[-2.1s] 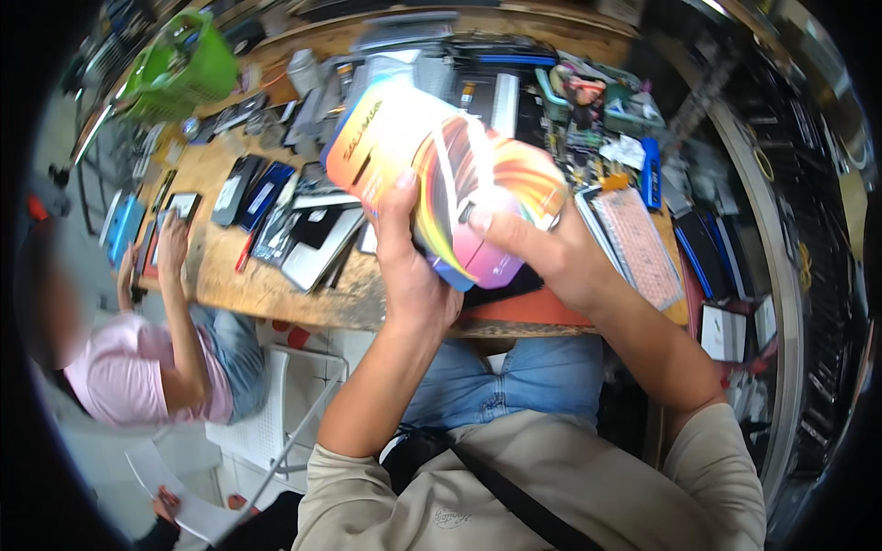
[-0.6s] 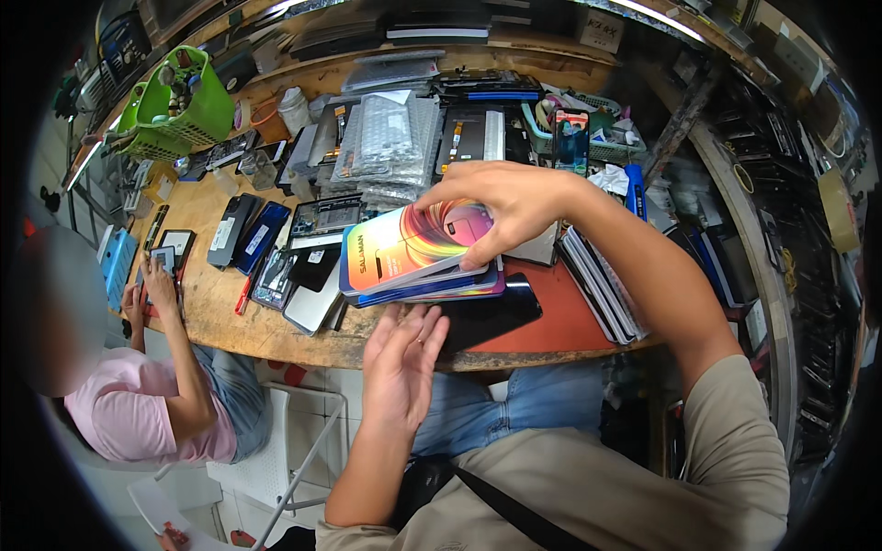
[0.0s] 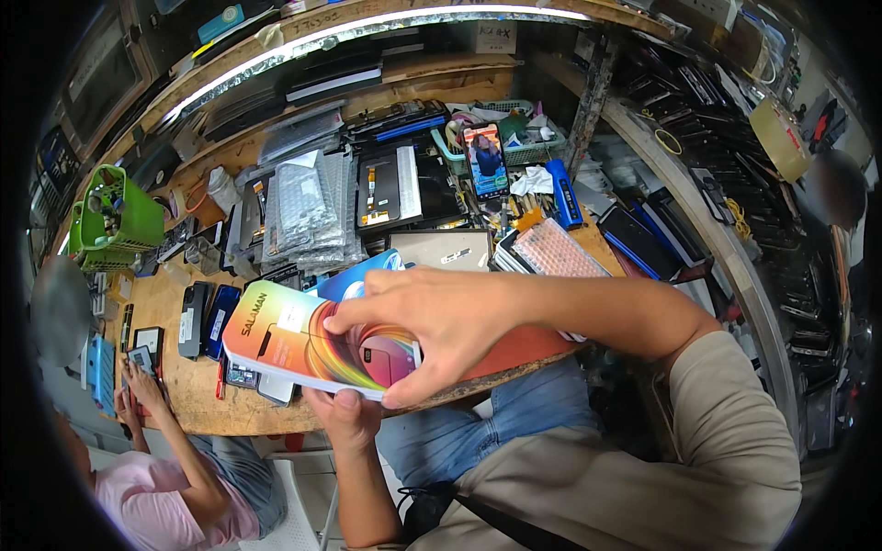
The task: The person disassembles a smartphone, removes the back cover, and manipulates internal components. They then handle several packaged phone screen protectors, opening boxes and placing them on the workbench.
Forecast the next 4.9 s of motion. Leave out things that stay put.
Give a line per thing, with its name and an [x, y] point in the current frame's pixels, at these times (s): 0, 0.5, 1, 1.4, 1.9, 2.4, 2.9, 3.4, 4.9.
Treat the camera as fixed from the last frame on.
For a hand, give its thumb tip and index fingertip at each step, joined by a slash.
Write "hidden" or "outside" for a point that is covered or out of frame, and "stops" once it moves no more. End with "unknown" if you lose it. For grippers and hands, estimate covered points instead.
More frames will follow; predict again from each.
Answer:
orange Salaman screen box: [325, 339] [344, 322] [353, 312] [399, 177] [419, 211] stops
blue Salaman screen box: [361, 275] [361, 275] [361, 275] [361, 275] [333, 315] [299, 326] [309, 293] [389, 171] [383, 176]
black and blue screen box: [357, 342] [357, 342] [357, 342] [357, 342] [357, 342] [357, 342] [357, 342] [357, 342] [397, 151]
left hand: [348, 393]/[321, 316] [354, 373]/[346, 300] [345, 336]/[348, 289] [282, 355]/[260, 328] [314, 364]/[289, 342] [312, 359]/[311, 283] [316, 329]/[305, 267] [264, 369]/[259, 351] [286, 311]/[275, 272]
right hand: [398, 399]/[334, 321] [424, 328]/[371, 273] [408, 369]/[360, 292] [403, 217]/[422, 168] [407, 325]/[358, 279] [361, 335]/[333, 283] [373, 362]/[322, 262] [386, 212]/[411, 152] [408, 189]/[428, 144]

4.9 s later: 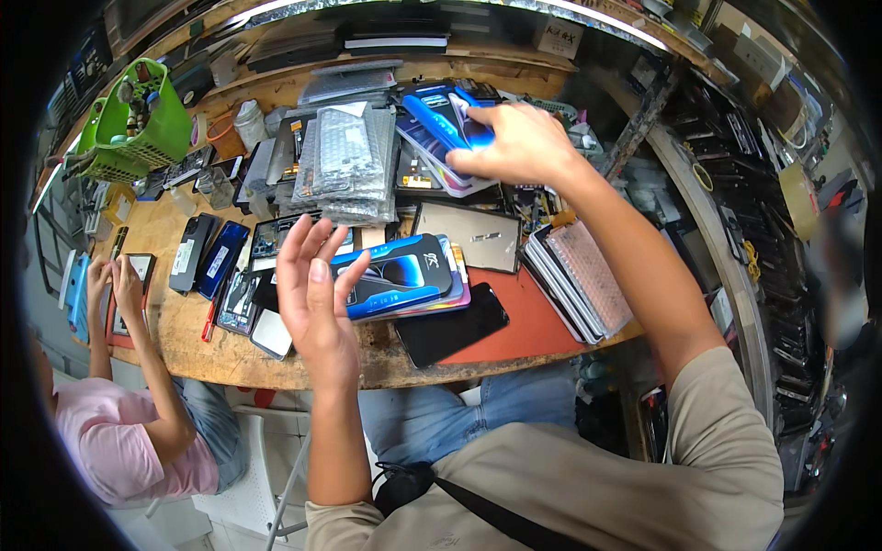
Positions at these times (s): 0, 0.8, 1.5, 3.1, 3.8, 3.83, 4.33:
black and blue screen box: [452, 121] [449, 162] stops
black and blue screen box: [390, 275] [362, 298] [372, 274] [447, 157] stops
blue Salaman screen box: [452, 280] hidden hidden [377, 282] [439, 126] stops
orange Salaman screen box: [460, 282] [460, 282] [460, 282] [460, 282] [460, 282] [460, 282] [376, 325]
left hand: [312, 258]/[303, 216] [359, 328]/[341, 283] [363, 317]/[352, 254] [381, 321]/[371, 261] [335, 353]/[341, 340] [347, 357]/[353, 346] [392, 359]/[376, 299]
right hand: [456, 161]/[478, 123] [422, 350]/[376, 275] [420, 348]/[399, 268] [422, 352]/[400, 260] [417, 232]/[420, 163] [425, 261]/[414, 193] [441, 378]/[391, 302]

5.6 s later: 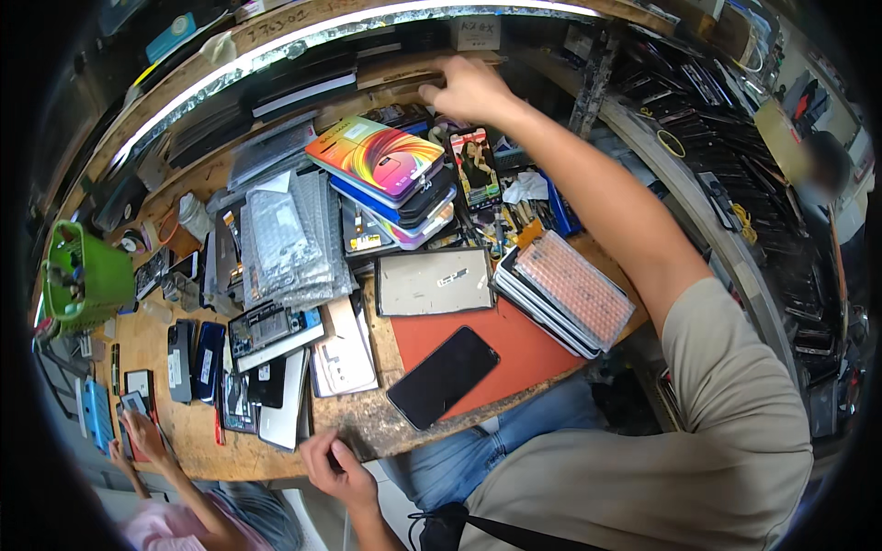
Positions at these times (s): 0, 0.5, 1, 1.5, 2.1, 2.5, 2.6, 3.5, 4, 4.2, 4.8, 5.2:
black and blue screen box: hidden hidden hidden [387, 312] [397, 356] [397, 346] [393, 345] [394, 345] [435, 136] [452, 60] hidden hidden
black and blue screen box: hidden hidden hidden hidden [383, 384] [381, 377] [373, 376] [367, 371] [367, 260] [318, 254] [344, 258] [379, 257]
black and blue screen box: hidden hidden hidden hidden [379, 393] [376, 386] [371, 386] [364, 381] [361, 320] [351, 315] [321, 301] [344, 300]
black and blue screen box: hidden hidden hidden hidden [377, 401] [374, 395] [368, 395] [360, 390] [360, 331] hidden hidden hidden
left hand: [339, 438]/[338, 430] [361, 440]/[353, 432] [366, 440]/[352, 436] [318, 380]/[367, 304] [395, 390]/[401, 327] [404, 390]/[402, 320] [402, 388]/[399, 317] [393, 392]/[394, 318] [293, 282]/[353, 207] [251, 272]/[307, 197] [327, 290]/[348, 225] [349, 290]/[375, 223]
right hand: [421, 92]/[435, 73] [439, 54]/[433, 27] [455, 67]/[443, 41] [470, 343]/[457, 313] [473, 414]/[427, 338] [468, 402]/[425, 323] [470, 411]/[423, 320] [462, 423]/[421, 328] [481, 220]/[465, 132] [447, 94]/[482, 69] [421, 279]/[397, 210] [441, 328]/[419, 235]

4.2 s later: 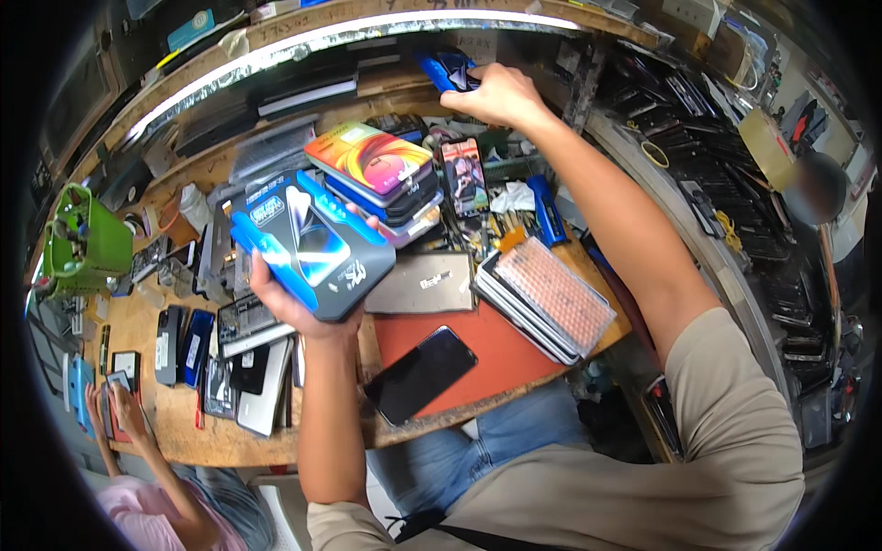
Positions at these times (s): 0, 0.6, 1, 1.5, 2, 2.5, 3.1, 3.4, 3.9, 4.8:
black and blue screen box: [311, 241] [336, 246] [368, 246] [364, 244] [447, 67] hidden hidden hidden hidden hidden
black and blue screen box: [337, 299] [310, 285] [332, 285] [332, 282] [351, 257] [355, 251] [396, 183] [449, 68] hidden hidden
black and blue screen box: hidden hidden hidden hidden hidden [319, 297] [344, 264] [341, 273] [346, 265] [368, 246]
left hand: [247, 251]/[306, 187] [316, 272]/[342, 217] [337, 273]/[367, 217] [344, 274]/[362, 223] [300, 269]/[361, 208] [315, 284]/[353, 227] [279, 286]/[333, 218] [268, 287]/[336, 216] [300, 284]/[337, 223] [354, 277]/[345, 210]
right hand: [445, 103]/[481, 82] [406, 269]/[389, 206] [420, 314]/[407, 229] [425, 334]/[404, 230] [457, 111]/[476, 86] [425, 298]/[393, 229] [446, 246]/[441, 168] [438, 97]/[473, 75] [407, 227]/[408, 182] [426, 333]/[412, 239]

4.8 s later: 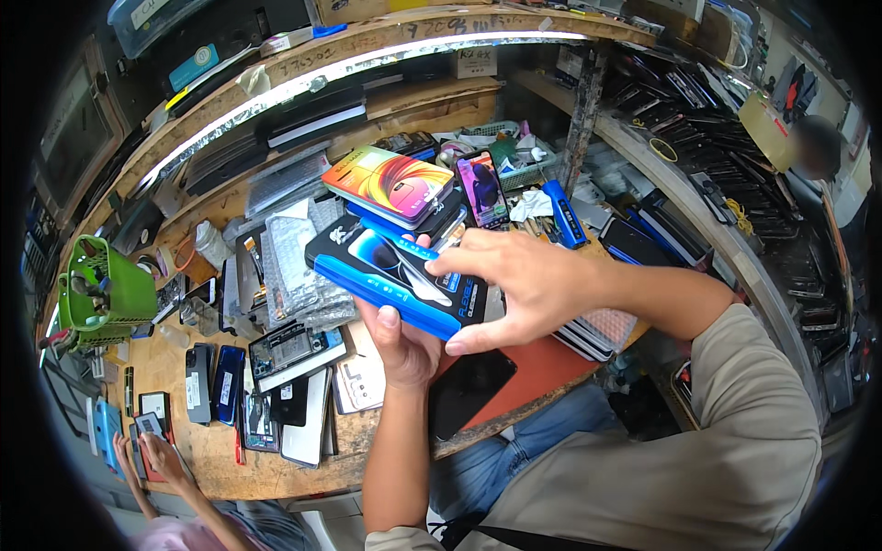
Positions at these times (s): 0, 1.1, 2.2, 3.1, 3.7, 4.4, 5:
black and blue screen box: hidden [403, 228] [403, 228] [384, 222] [447, 109] hidden hidden
black and blue screen box: [397, 229] [397, 229] [397, 229] [381, 205] [438, 102] hidden hidden
blue Salaman screen box: hidden [396, 208] [448, 89] hidden hidden hidden hidden
orange Salaman screen box: [387, 185] [387, 185] [438, 78] hidden hidden hidden hidden
black and blue screen box: [397, 275] [447, 60] hidden hidden hidden hidden hidden
left hand: [389, 308]/[366, 241] [438, 283]/[443, 276] [449, 284]/[453, 279] [446, 283]/[449, 277] [445, 280]/[448, 276] [456, 285]/[457, 279] [449, 287]/[450, 282]
right hand: [465, 352]/[438, 263] [424, 77]/[457, 55] [442, 106]/[473, 71] [421, 242]/[429, 180] [454, 127]/[476, 77] [397, 51]/[422, 19] [396, 53]/[396, 40]

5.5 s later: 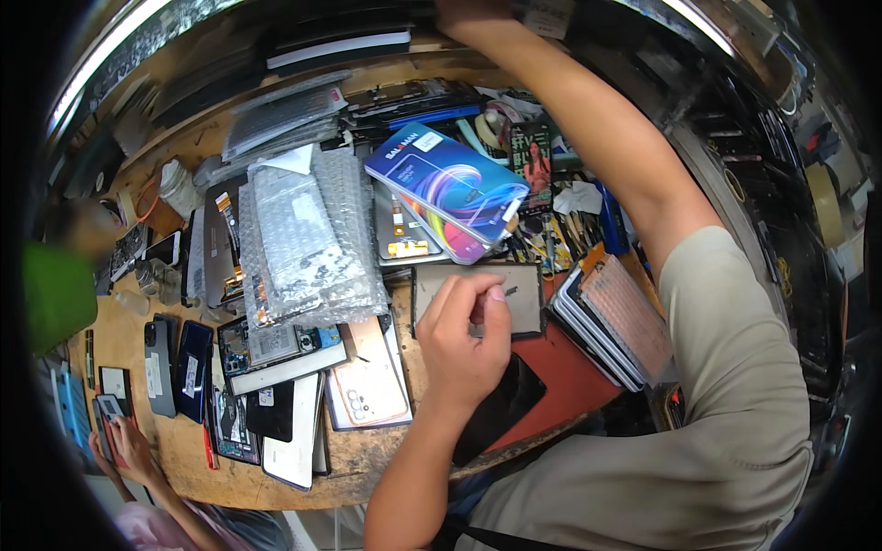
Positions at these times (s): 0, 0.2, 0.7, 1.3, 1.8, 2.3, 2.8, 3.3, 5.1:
stack of blue Salaman boxes: hidden hidden [425, 3] [465, 339] [423, 414] [409, 414] [412, 421] stops
left hand: [495, 289]/[495, 282] [487, 281]/[487, 273] [473, 277]/[476, 270] [369, 356]/[416, 285] [382, 433]/[379, 390] [384, 462]/[351, 431] [310, 480]/[275, 485] [312, 474]/[291, 471] [375, 68]/[336, 12]
right hand: [427, 3]/outside [422, 7]/outside [446, 21]/outside [519, 376]/[529, 409] [506, 407]/[476, 371] [425, 11]/outside outside [409, 1]/outside [435, 48]/[424, 38]

